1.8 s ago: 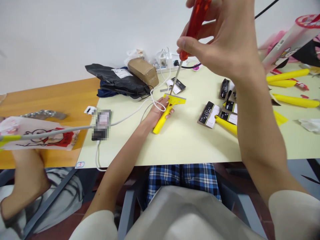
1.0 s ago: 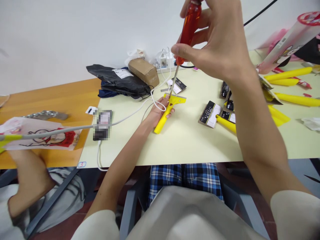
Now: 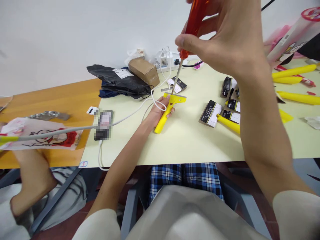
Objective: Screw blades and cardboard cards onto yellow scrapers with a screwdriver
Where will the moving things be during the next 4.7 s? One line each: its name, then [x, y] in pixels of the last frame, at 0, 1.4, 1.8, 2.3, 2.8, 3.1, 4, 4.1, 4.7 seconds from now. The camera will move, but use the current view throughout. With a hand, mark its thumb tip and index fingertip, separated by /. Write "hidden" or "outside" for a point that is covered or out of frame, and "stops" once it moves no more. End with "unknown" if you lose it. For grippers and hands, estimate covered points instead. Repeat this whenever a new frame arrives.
red-handled screwdriver: [186, 48] [192, 45] [190, 47] [184, 50] [184, 50] [184, 51] [188, 48] stops
left hand: [174, 93]/[171, 99] [169, 94]/[171, 97] [169, 93]/[171, 97] [169, 93]/[171, 98] [168, 92]/[171, 99] [168, 91]/[172, 97] [171, 92]/[173, 98] [171, 92]/[173, 98] [173, 95]/[170, 100]
right hand: [182, 45]/[186, 4] [192, 35]/[202, 24] [186, 35]/[206, 24] [179, 40]/[192, 7] [180, 38]/[196, 9] [180, 39]/[195, 5] [189, 37]/[202, 8] [190, 35]/[202, 10] [192, 33]/[204, 9]

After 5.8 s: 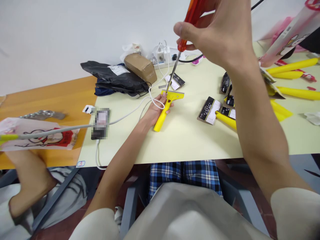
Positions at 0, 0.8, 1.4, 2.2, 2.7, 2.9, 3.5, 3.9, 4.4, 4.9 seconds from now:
red-handled screwdriver: [182, 44] [181, 46] [182, 46] [179, 51] [180, 49] [185, 46] [182, 47] [182, 48] [175, 54] [176, 51]
left hand: [169, 92]/[168, 96] [170, 91]/[170, 96] [172, 94]/[170, 97] [173, 98]/[168, 100] stops
right hand: [184, 29]/[197, 2] [178, 32]/[193, 28] [181, 31]/[193, 28] [173, 42]/[181, 12] [178, 40]/[189, 1] [184, 37]/[193, 1] [181, 41]/[186, 10] [178, 39]/[186, 10] [172, 57]/[165, 26] [173, 51]/[169, 23]

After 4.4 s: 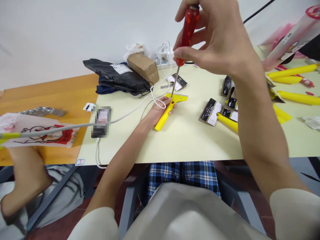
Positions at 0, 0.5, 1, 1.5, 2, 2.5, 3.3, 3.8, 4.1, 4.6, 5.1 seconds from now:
red-handled screwdriver: [182, 55] [183, 52] [183, 53] [184, 53] [184, 52] [184, 53] [182, 53] [172, 56] [175, 58] [175, 60] [179, 61]
left hand: [175, 98]/[171, 99] [176, 97]/[170, 99] [176, 98]/[170, 100] [177, 98]/[170, 100] [176, 97]/[171, 99] [176, 97]/[171, 99] [176, 97]/[170, 100] [175, 98]/[169, 100] [176, 103]/[170, 99] stops
right hand: [178, 58]/[174, 27] [179, 52]/[178, 24] [179, 52]/[177, 17] [180, 51]/[180, 14] [181, 51]/[182, 16] [179, 54]/[181, 20] [179, 56]/[182, 22] [169, 63]/[155, 27] [166, 58]/[160, 26] [169, 60]/[163, 33] [168, 62]/[174, 45]

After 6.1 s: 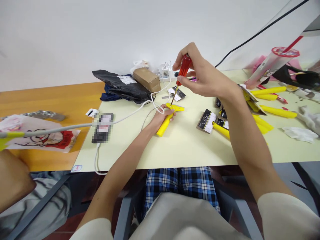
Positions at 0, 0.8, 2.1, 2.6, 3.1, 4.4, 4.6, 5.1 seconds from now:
red-handled screwdriver: [180, 79] [179, 77] [175, 76] [215, 54] [286, 16] [296, 171] [276, 177] [244, 140]
yellow scraper: [169, 117] [169, 117] [168, 116] [169, 115] [173, 118] [267, 146] [244, 151] [223, 133]
black and white cardboard card: [177, 93] [177, 93] [177, 93] [177, 93] [177, 93] [177, 93] [178, 97] [177, 108]
left hand: [176, 112]/[170, 108] [177, 112]/[170, 108] [176, 109]/[167, 105] [173, 109]/[169, 102] [177, 114]/[176, 105] [185, 102]/[183, 92] [184, 104]/[184, 97] [176, 112]/[175, 108]
right hand: [175, 80]/[176, 65] [170, 81]/[174, 63] [163, 79]/[177, 57] unknown

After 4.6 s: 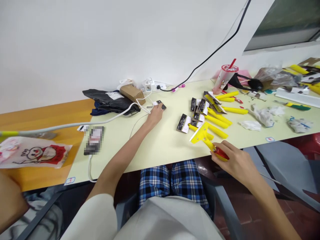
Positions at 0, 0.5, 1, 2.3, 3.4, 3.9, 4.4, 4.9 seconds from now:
red-handled screwdriver: [227, 157] [202, 134] [173, 101] [162, 105] [185, 96] [186, 112] [174, 106] [202, 125]
yellow scraper: [208, 142] [190, 131] [164, 101] [157, 106] [162, 114] [163, 122] [174, 133] [183, 143]
black and white cardboard card: [160, 105] [158, 115] [157, 115] [160, 119] [163, 99] [156, 118] [169, 117] [171, 131]
left hand: [164, 111]/[164, 105] [156, 119]/[155, 115] [154, 117]/[153, 117] [157, 121]/[153, 114] [162, 129]/[164, 121] [163, 131]/[164, 122] [173, 138]/[171, 133] [189, 148]/[189, 141]
right hand: [212, 151]/[212, 145] [187, 134]/[190, 134] [157, 105]/[164, 101] [155, 111]/[160, 109] [168, 101]/[175, 99] [172, 112]/[170, 114] [172, 113]/[174, 110] [187, 126]/[190, 124]

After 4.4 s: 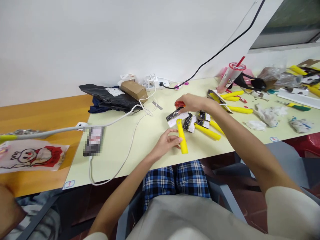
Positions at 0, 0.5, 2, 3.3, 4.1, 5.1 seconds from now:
red-handled screwdriver: [182, 105] [210, 125] hidden [187, 100] [182, 101] [174, 108]
yellow scraper: [181, 133] [190, 143] [180, 134] stops
black and white cardboard card: [175, 117] [177, 131] [170, 123] stops
thin metal blade: [158, 105] [158, 105] [161, 111] [160, 115] [161, 113] [165, 102]
left hand: [183, 139]/[178, 133] [197, 149]/[197, 142] [162, 117]/[163, 114] [156, 117]/[155, 117] [157, 116]/[158, 117] [161, 106]/[161, 103]
right hand: [179, 113]/[181, 109] [194, 126]/[196, 123] unknown

